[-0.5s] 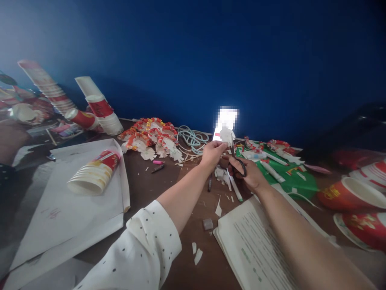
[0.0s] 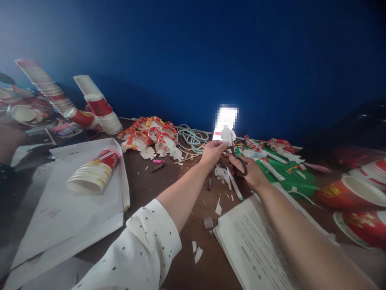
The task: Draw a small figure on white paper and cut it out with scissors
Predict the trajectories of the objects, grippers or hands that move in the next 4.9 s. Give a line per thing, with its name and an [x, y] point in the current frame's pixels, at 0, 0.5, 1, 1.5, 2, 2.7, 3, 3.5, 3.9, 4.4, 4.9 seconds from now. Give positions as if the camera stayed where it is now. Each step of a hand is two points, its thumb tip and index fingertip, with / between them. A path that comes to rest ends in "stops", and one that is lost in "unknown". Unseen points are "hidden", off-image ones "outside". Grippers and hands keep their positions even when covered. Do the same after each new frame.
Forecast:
right hand: [229, 157]/[226, 162] [229, 157]/[227, 164] [229, 157]/[232, 168] [228, 158]/[230, 168] [227, 158]/[226, 163] [228, 157]/[230, 168] [227, 158]/[232, 169] [229, 157]/[235, 170] [230, 157]/[231, 166] [229, 157]/[235, 170] [230, 156]/[233, 167]

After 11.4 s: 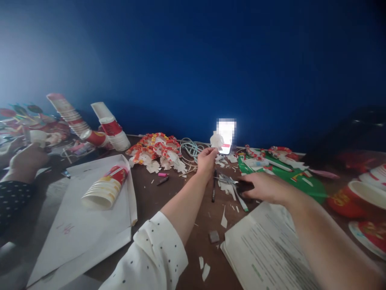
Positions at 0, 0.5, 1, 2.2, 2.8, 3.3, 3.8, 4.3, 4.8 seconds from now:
small white paper figure: [217, 141] [234, 149] [241, 153] [238, 154] [239, 155] [233, 158] [234, 160] [226, 156] [224, 150]
black-handled scissors: [235, 183] [237, 175] stops
left hand: [218, 148]/[217, 151] [234, 156]/[231, 159] [239, 161]/[234, 165] [237, 161]/[232, 166] [236, 163]/[234, 166] [238, 159]/[237, 167] [236, 165]/[234, 166] [228, 158]/[227, 160] [225, 155]/[225, 155]
right hand: [244, 192]/[237, 183] [238, 164]/[236, 160] [239, 165]/[239, 160] [242, 164]/[241, 163] [243, 163]/[240, 163] [237, 168]/[235, 167] [237, 170]/[235, 169] [227, 180]/[225, 181] [243, 165]/[241, 168]

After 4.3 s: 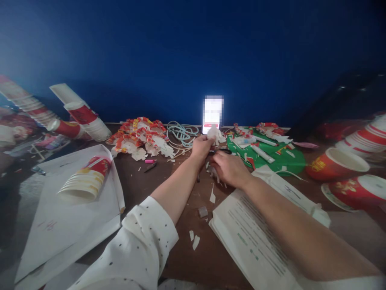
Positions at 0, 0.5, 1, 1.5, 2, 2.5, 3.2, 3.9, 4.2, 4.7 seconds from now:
small white paper figure: [214, 135] [211, 129] [210, 129] [205, 127] [204, 127] [202, 128] [206, 130] [210, 131] stops
black-handled scissors: [221, 152] [221, 152] [218, 151] [217, 150] [224, 141] [223, 138] [221, 143] stops
left hand: [216, 138]/[215, 140] [213, 134]/[213, 134] [214, 135]/[212, 133] [209, 130]/[206, 134] [208, 129]/[206, 133] [205, 131]/[203, 136] [212, 132]/[208, 135] [214, 133]/[213, 134] stops
right hand: [215, 159]/[214, 161] [230, 143]/[229, 146] [222, 155]/[219, 150] [226, 153]/[220, 149] [229, 143]/[227, 137] [224, 147]/[222, 142] [220, 149]/[218, 149] stops

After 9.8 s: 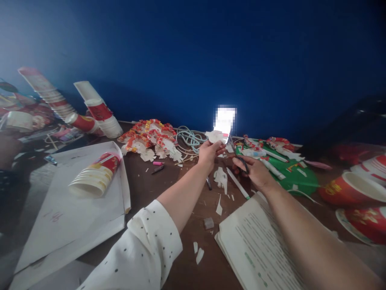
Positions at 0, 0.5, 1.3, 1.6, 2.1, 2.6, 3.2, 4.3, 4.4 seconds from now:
small white paper figure: [215, 137] [216, 137] [224, 138] [225, 137] [227, 138] stops

